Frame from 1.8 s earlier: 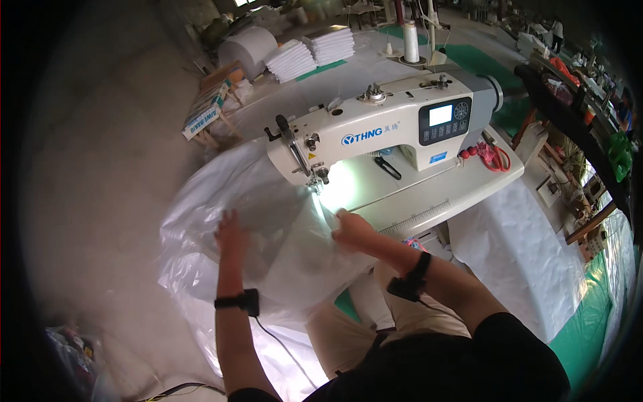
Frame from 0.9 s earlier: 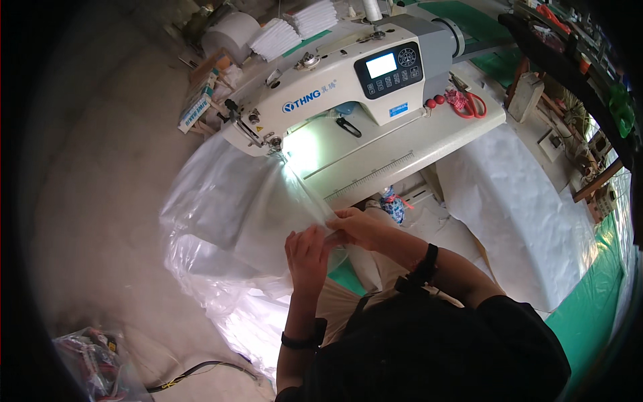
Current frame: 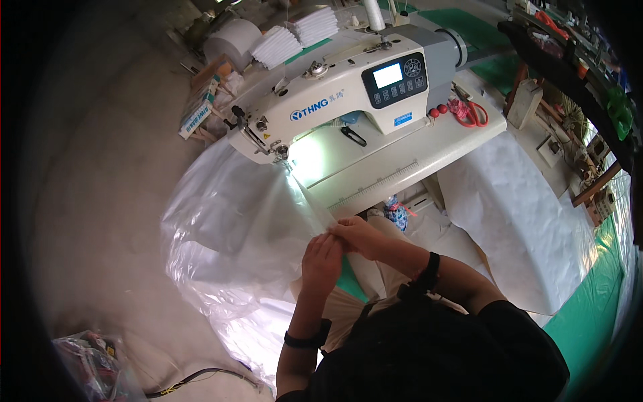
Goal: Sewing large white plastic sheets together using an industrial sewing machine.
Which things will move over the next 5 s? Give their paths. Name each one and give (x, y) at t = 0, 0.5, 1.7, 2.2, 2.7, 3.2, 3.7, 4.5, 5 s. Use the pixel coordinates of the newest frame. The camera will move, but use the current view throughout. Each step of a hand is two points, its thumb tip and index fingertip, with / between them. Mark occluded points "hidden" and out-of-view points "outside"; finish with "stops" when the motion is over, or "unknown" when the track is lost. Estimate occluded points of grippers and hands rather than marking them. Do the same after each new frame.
translucent plastic sheet: (246, 226) (242, 221) (210, 191) (208, 204) (215, 240) (225, 252) (250, 239) (253, 282) (262, 270)
left hand: (340, 251)/(338, 242) (242, 277)/(240, 270) (224, 214)/(225, 211) (220, 239)/(218, 231) (298, 269)/(293, 272) (352, 270)/(342, 264) (204, 281)/(193, 281) (221, 257)/(209, 247) (225, 227)/(214, 220)
right hand: (334, 226)/(327, 230) (338, 247)/(333, 228) (308, 192)/(307, 186) (295, 233)/(301, 235) (305, 296)/(294, 276) (365, 249)/(357, 243) (393, 216)/(382, 211) (302, 297)/(300, 295) (318, 264)/(328, 265)

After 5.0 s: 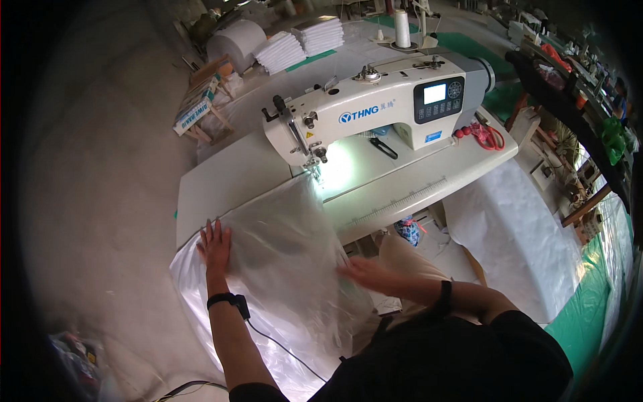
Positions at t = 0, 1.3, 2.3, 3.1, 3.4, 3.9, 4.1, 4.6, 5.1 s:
translucent plastic sheet: (276, 281) (294, 287) stops
white woven plastic sheet: (512, 236) (530, 234) (539, 223) (560, 224) (528, 231) (296, 181) (147, 173) (234, 316) (245, 290)
white woven plastic sheet: hidden hidden hidden hidden hidden (538, 246) (533, 227) (515, 221) (527, 227)
left hand: (229, 232)/(216, 223) (302, 196)/(291, 181) (313, 197)/(300, 181) (469, 228)/(462, 219) (457, 250)/(449, 249) (143, 229)/(136, 223) (134, 303)/(122, 305) (231, 381)/(222, 388) (210, 351)/(197, 349)
right hand: (342, 277)/(348, 278) (540, 283)/(545, 284) (552, 268)/(558, 268) (529, 246)/(543, 235) (497, 263)/(482, 261) (571, 264)/(577, 263) (590, 233)/(592, 238) (515, 236)/(533, 221) (514, 259)/(521, 242)

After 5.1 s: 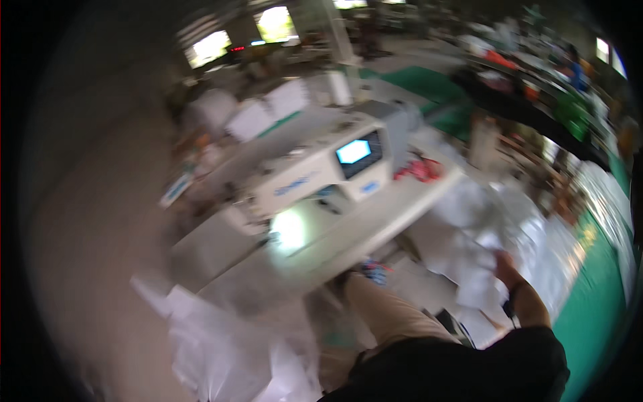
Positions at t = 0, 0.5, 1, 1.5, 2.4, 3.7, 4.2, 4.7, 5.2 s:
white woven plastic sheet: (231, 347) (196, 323) (216, 342) (224, 343) (255, 310) (242, 336) (239, 340) (247, 338) (248, 335)
white woven plastic sheet: (492, 236) (498, 239) (474, 237) stops
left hand: (209, 401)/(199, 401) outside outside outside (251, 287)/(241, 274) unknown
right hand: (490, 269)/(494, 252) (477, 270)/(488, 249) (425, 281)/(424, 271) (268, 304)/(272, 297) (338, 361)/(340, 360) (332, 347)/(349, 344) (318, 335)/(327, 339) (328, 331)/(338, 335) (270, 262)/(275, 266)

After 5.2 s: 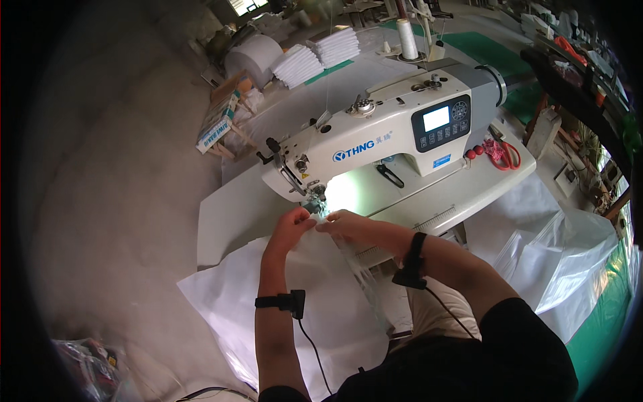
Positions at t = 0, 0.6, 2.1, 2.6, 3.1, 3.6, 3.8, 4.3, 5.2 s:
translucent plastic sheet: (364, 273) (365, 284) (371, 289) (371, 295) (367, 296) (365, 298) (365, 298) (368, 299) (366, 291)
white woven plastic sheet: (281, 307) (281, 308) (276, 311) (274, 310) (270, 302) (268, 301) (266, 304) (273, 307) (272, 298)
left hand: (315, 223)/(309, 223) (311, 216)/(311, 222) (322, 212)/(319, 219) (323, 214)/(318, 211) (322, 226)/(323, 215) (320, 226)/(322, 215) (320, 230)/(323, 224) (332, 225)/(331, 219) (333, 222)/(329, 215)
right hand: (320, 228)/(325, 232) (322, 227)/(321, 220) (329, 231)/(331, 231) (340, 242)/(336, 229) (336, 244)/(335, 231) (333, 244)/(332, 224) (333, 239)/(332, 224) (341, 246)/(344, 242) (329, 181)/(330, 189)

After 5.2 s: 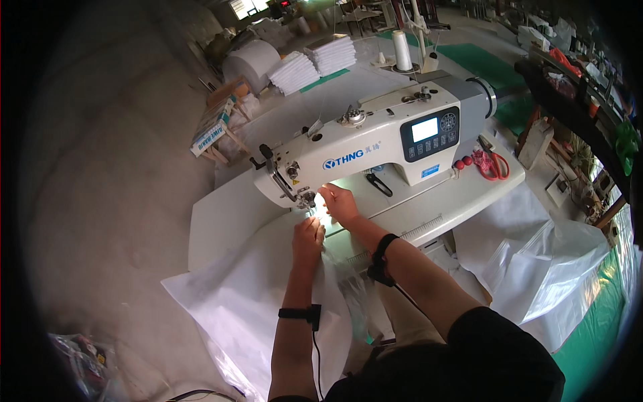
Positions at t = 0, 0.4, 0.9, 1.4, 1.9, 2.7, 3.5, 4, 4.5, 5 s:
translucent plastic sheet: (354, 296) (350, 299) (344, 291) (348, 283) (318, 263) (325, 287) stops
white woven plastic sheet: (261, 301) (261, 308) (253, 297) (250, 291) (265, 292) (248, 301) (257, 299) (256, 296) (255, 299) (253, 301)
black thread snips: (379, 184) (379, 184) (379, 184) (379, 184) (379, 184) (380, 179) (316, 210) (317, 207) (316, 206) (317, 212)
left hand: (323, 229)/(319, 222) (324, 237)/(320, 228) (317, 227)/(315, 221) (309, 239)/(306, 232) (259, 257)/(257, 243) (306, 212)/(305, 207) stops
right hand: (320, 189)/(321, 196) (318, 187)/(322, 193) (328, 198)/(326, 194) (348, 253)/(344, 249) (322, 339)/(311, 336) (386, 196)/(386, 188) (327, 224)/(324, 216) (326, 223)/(325, 218) stops

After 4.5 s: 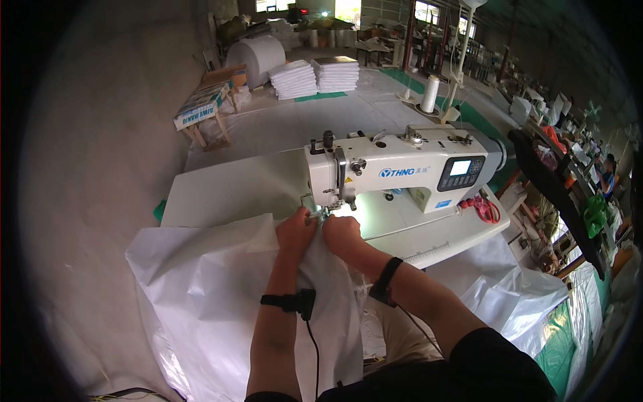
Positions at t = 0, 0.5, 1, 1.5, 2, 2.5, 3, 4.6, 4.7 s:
translucent plastic sheet: (362, 296) (362, 296) (362, 296) (362, 296) (362, 296) (362, 296) (362, 296) (353, 359) (337, 350)
white woven plastic sheet: (236, 301) (235, 304) (237, 303) (239, 300) (239, 298) (234, 296) (259, 295) (238, 311) (238, 309)
black thread snips: (327, 213) (328, 219) (326, 226) (327, 219) (329, 222) (390, 201) (399, 209) stops
left hand: (316, 221)/(308, 215) (316, 220)/(312, 217) (317, 220)/(314, 216) (315, 219)/(311, 220) (304, 213)/(305, 208) (312, 219)/(316, 213) (256, 275)/(243, 263) (301, 362)/(294, 355) (296, 363)/(290, 356)
right hand: (333, 231)/(335, 226) (332, 228)/(335, 225) (334, 236)/(339, 234) (341, 236)/(340, 230) (342, 238)/(343, 232) (394, 211)/(402, 209) (379, 324)/(375, 307) (352, 364)/(350, 366) (352, 363)/(350, 365)

